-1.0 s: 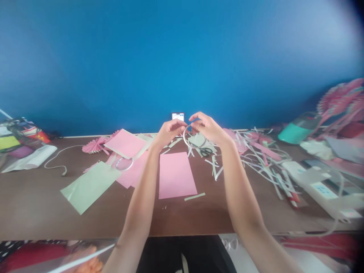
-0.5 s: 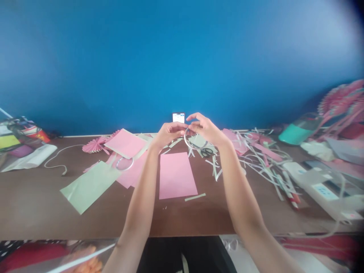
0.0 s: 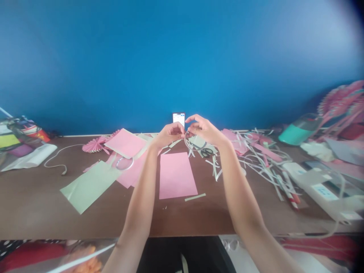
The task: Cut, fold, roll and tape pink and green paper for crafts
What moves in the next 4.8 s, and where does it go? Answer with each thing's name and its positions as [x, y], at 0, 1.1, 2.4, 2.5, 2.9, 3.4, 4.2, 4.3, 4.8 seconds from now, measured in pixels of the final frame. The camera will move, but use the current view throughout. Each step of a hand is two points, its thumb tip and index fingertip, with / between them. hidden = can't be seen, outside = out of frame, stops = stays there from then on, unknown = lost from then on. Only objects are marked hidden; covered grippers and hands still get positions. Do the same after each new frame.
pink paper sheet: [177, 175] [177, 175] [178, 175] [178, 175] [172, 151] [171, 139] [173, 137] stops
white tape roll: [193, 139] [189, 138] [201, 127] [201, 127] [198, 127] [187, 131] stops
left hand: [186, 137]/[183, 133] [181, 131]/[176, 131] [184, 162]/[182, 152] [181, 158]/[181, 150] [167, 132]/[168, 133] [172, 117]/[171, 126] [172, 118]/[177, 119] stops
right hand: [188, 128]/[186, 124] [182, 132]/[181, 135] [199, 120]/[197, 124] [199, 120]/[197, 124] [195, 119]/[193, 123] [182, 122]/[182, 127] stops

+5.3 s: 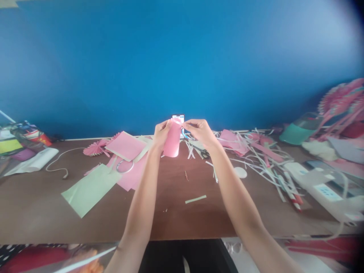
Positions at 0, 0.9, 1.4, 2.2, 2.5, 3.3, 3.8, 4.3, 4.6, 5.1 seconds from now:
pink paper sheet: [172, 140] [173, 139] [173, 140] [173, 139] [172, 139] [171, 141] [170, 142] [168, 140] [163, 140] [164, 139]
left hand: [173, 120]/[178, 122] [172, 120]/[177, 122] [174, 120]/[178, 120] [172, 119]/[178, 121] [173, 119]/[178, 122] [172, 119]/[177, 124] [172, 124]/[169, 133] [166, 122]/[169, 127] [162, 120]/[166, 125] [162, 121]/[167, 122]
right hand: [182, 125]/[181, 128] [182, 125]/[180, 128] [182, 125]/[181, 128] [182, 124]/[180, 127] [181, 125]/[180, 128] [182, 124]/[181, 130] [182, 129]/[181, 133] [184, 133]/[182, 130] stops

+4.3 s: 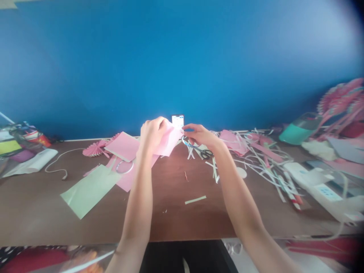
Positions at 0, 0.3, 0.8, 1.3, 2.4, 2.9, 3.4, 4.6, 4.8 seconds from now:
pink paper sheet: [167, 140] [161, 141] [163, 139] [164, 140] [165, 142] [164, 143] [162, 145] [171, 158] [170, 155]
left hand: [165, 123]/[168, 128] [161, 121]/[165, 126] [161, 121]/[166, 122] [157, 119]/[162, 119] [151, 120]/[157, 121] [153, 120]/[159, 121] [154, 120]/[160, 121] [174, 143]/[174, 140] [172, 142]/[172, 142]

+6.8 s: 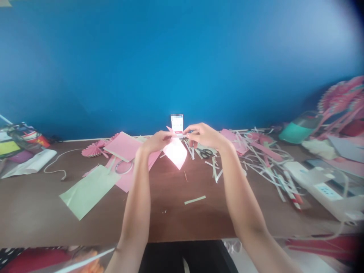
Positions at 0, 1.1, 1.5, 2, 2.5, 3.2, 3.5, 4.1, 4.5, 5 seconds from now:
pink paper sheet: [175, 151] [171, 153] [173, 155] [175, 160] [168, 152] [168, 154] [168, 154] [166, 155] [166, 156] [163, 154]
left hand: [171, 141]/[179, 138] [170, 141]/[178, 137] [170, 143]/[180, 136] [173, 142]/[179, 130] [168, 137]/[173, 132] [170, 138]/[175, 135] stops
right hand: [188, 136]/[183, 137] [190, 136]/[185, 137] [191, 135]/[187, 135] [192, 134]/[188, 132] [190, 134]/[186, 132] [190, 134]/[184, 133] [190, 135]/[182, 133] [190, 135]/[181, 133] [189, 136]/[181, 135] [189, 135]/[184, 136]

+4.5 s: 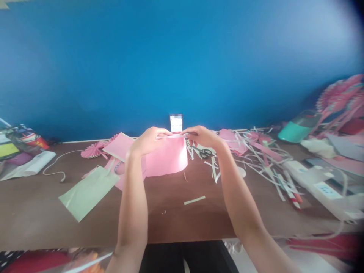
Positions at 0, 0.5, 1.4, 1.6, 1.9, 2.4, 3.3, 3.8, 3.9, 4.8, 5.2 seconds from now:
pink paper sheet: [164, 156] [162, 155] [163, 155] [163, 153] [163, 149] [163, 152] [165, 150] [162, 154] [159, 152] [157, 152] [158, 156]
left hand: [168, 139]/[174, 137] [167, 139]/[173, 136] [167, 137]/[172, 134] [166, 137]/[172, 134] [164, 135]/[170, 132] [168, 133]/[169, 136] [174, 135]/[175, 136] [169, 137]/[171, 138] [169, 137]/[170, 138] [180, 137]/[181, 139] [179, 139]/[177, 143]

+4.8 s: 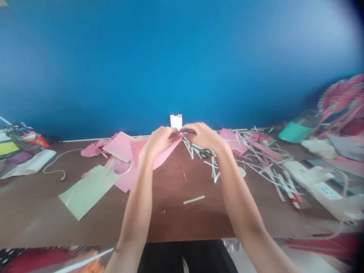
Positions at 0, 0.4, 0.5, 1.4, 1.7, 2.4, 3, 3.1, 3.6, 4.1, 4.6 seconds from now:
pink paper sheet: [157, 152] [158, 156] [158, 156] [155, 160] [153, 155] [165, 166] [163, 157] [170, 158] [173, 163] [167, 159] [163, 159]
left hand: [181, 136]/[181, 138] [179, 139]/[177, 142] [179, 139]/[177, 142] [178, 138]/[180, 141] [176, 141]/[178, 142] [180, 141]/[179, 145] [178, 136]/[178, 141] [180, 133]/[179, 138] [178, 133]/[179, 138] [179, 129]/[179, 133] [175, 125]/[176, 129]
right hand: [188, 136]/[180, 134] [187, 138]/[181, 138] [187, 138]/[181, 137] [185, 135]/[179, 135] [183, 138]/[179, 138] [184, 137]/[182, 139] [185, 135]/[183, 138] [184, 133]/[182, 137] [184, 134]/[183, 136] [183, 129]/[182, 133] [203, 119]/[199, 122]

